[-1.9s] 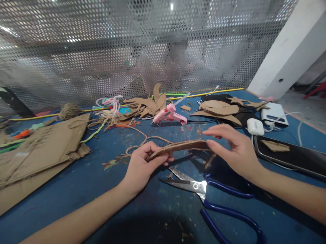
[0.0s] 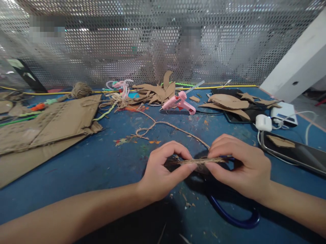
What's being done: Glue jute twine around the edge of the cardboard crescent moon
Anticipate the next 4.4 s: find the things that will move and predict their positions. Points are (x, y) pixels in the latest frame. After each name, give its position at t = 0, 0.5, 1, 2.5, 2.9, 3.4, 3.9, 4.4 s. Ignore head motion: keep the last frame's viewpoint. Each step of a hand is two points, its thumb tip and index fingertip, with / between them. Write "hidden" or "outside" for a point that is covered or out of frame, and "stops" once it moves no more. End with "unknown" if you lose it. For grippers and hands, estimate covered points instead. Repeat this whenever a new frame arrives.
cardboard crescent moon: (199, 161) (199, 164) (198, 165) (201, 168) (201, 169) (199, 157) (190, 119) (195, 107)
length of jute twine: (177, 127) (176, 128) (177, 128) (179, 127) (179, 127) (177, 127) (190, 129) (182, 126)
left hand: (195, 163)/(190, 163) (199, 168)/(191, 165) (198, 166)/(191, 166) (200, 173)/(193, 169) (203, 176)/(195, 171) (198, 160)/(191, 158) (185, 125)/(182, 115) (174, 108)/(173, 114)
right hand: (205, 161)/(208, 163) (204, 164)/(206, 166) (204, 164)/(206, 166) (204, 172)/(211, 170) (205, 170)/(216, 174) (203, 159)/(207, 158) (199, 117)/(202, 120) (196, 117)/(206, 113)

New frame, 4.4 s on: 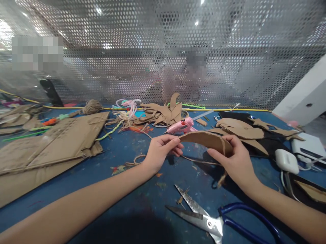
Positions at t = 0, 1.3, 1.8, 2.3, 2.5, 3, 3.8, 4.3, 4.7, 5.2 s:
cardboard crescent moon: (206, 139) (204, 142) (203, 151) (201, 154) (201, 155) (201, 155) (200, 163) (200, 164) (201, 167) (202, 168)
length of jute twine: (191, 159) (188, 158) (187, 156) (189, 157) (189, 157) (189, 157) (195, 157) (195, 158) stops
left hand: (183, 140)/(181, 144) (183, 140)/(183, 140) (186, 147)/(183, 147) (188, 154)/(186, 150) (188, 154)/(185, 151) (189, 154)/(185, 153) (194, 167)/(191, 161) (197, 170)/(192, 164) (198, 173)/(194, 169) (202, 179)/(198, 171)
right hand: (207, 149)/(218, 145) (204, 151)/(214, 152) (205, 156)/(217, 162) (205, 158)/(215, 166) (204, 158)/(215, 165) (204, 158)/(215, 166) (207, 162)/(211, 168) (206, 164)/(210, 170) (206, 166)/(209, 172) (205, 167)/(209, 171)

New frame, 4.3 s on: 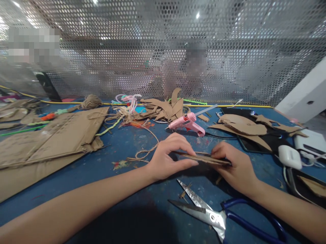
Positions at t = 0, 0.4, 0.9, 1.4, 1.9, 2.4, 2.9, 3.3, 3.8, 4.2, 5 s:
cardboard crescent moon: (204, 159) (205, 162) (206, 163) (206, 163) (207, 164) (208, 165) (208, 165) (205, 157) (204, 158) (205, 154) (205, 148)
left hand: (200, 165)/(196, 159) (202, 168)/(198, 164) (206, 173)/(201, 165) (206, 172)/(201, 165) (205, 169)/(201, 166) (207, 172)/(204, 169) (207, 172)/(203, 167) (202, 160)/(199, 156) (201, 159)/(199, 158) (198, 153)/(196, 153) (193, 147)/(195, 145)
right hand: (209, 158)/(213, 165) (209, 160)/(213, 167) (208, 162)/(212, 166) (207, 162)/(212, 166) (206, 162)/(212, 166) (207, 162)/(212, 167) (208, 161)/(212, 167) (206, 158)/(216, 163) (206, 159)/(215, 164) (206, 157)/(216, 162) (206, 153)/(217, 157)

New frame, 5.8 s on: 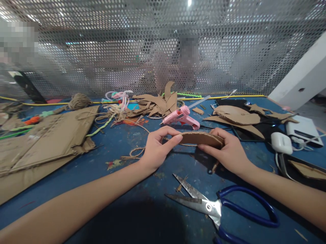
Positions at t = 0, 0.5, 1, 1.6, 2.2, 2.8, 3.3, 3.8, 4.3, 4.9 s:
cardboard crescent moon: (200, 138) (199, 137) (200, 133) (203, 126) (205, 122) (205, 119) (205, 119) (210, 119) (218, 120) (206, 125)
length of jute twine: (189, 145) (188, 145) (187, 145) (186, 144) (185, 145) (184, 144) (183, 144) (186, 145) (178, 149) (128, 138)
left hand: (182, 137)/(181, 139) (181, 135)/(182, 137) (180, 133)/(181, 133) (176, 129)/(179, 127) (172, 126)/(178, 133) (171, 123)/(175, 127) (173, 126)/(172, 125) (181, 135)/(185, 134) (172, 147)/(172, 151) (101, 133)/(104, 130)
right hand: (199, 146)/(208, 145) (200, 145)/(208, 144) (200, 143)/(209, 141) (202, 138)/(205, 129) (205, 134)/(207, 127) (206, 133)/(211, 129) (206, 132)/(212, 130) (210, 131)/(216, 134) (231, 120)/(215, 125) (212, 133)/(201, 129)

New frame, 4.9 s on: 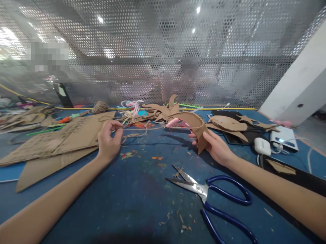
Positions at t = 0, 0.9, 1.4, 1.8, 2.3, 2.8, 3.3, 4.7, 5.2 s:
cardboard crescent moon: (196, 124) (199, 146) (185, 142) (185, 142) (185, 142) (203, 147) (188, 149) (191, 150) (191, 150)
length of jute twine: (140, 134) (174, 156) (172, 158) (155, 142) (160, 187) (168, 154) (150, 150) (150, 145) (151, 146)
pink hot glue gun: (178, 123) (178, 123) (178, 123) (178, 123) (178, 123) (178, 123) (178, 123) (219, 135) (217, 139)
left hand: (123, 129)/(124, 127) (170, 158)/(172, 155) (169, 157)/(169, 160) (150, 141)/(148, 146) (158, 183)/(150, 191) (158, 165)/(162, 162) (194, 166)/(192, 155) (182, 143)/(181, 147) (180, 140)/(180, 142)
right hand: (202, 132)/(195, 130) (205, 151)/(206, 141) (184, 155)/(186, 157) (183, 155)/(184, 156) (195, 166)/(197, 169) (212, 160)/(213, 148) (199, 148)/(199, 144) (215, 142)/(211, 139) (214, 146)/(217, 149)

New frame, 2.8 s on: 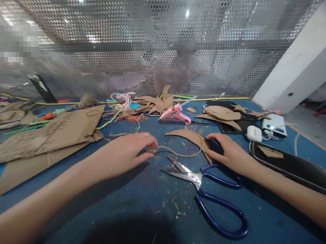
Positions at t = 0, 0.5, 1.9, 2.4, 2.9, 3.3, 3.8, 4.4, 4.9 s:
cardboard crescent moon: (196, 138) (181, 141) (184, 141) stops
length of jute twine: (161, 147) (142, 143) (142, 139) stops
pink hot glue gun: (175, 113) (175, 113) (212, 124) (209, 129) (206, 130) (203, 131) (202, 131) (204, 132) (206, 132)
left hand: (151, 158)/(155, 155) (187, 157)/(185, 146) (176, 135)/(175, 139) (173, 132)/(174, 134) (173, 131)/(173, 132) (173, 132)/(174, 133) stops
right hand: (206, 150)/(207, 139) (192, 139)/(193, 135) (208, 132)/(205, 130) (207, 137)/(211, 140) unknown

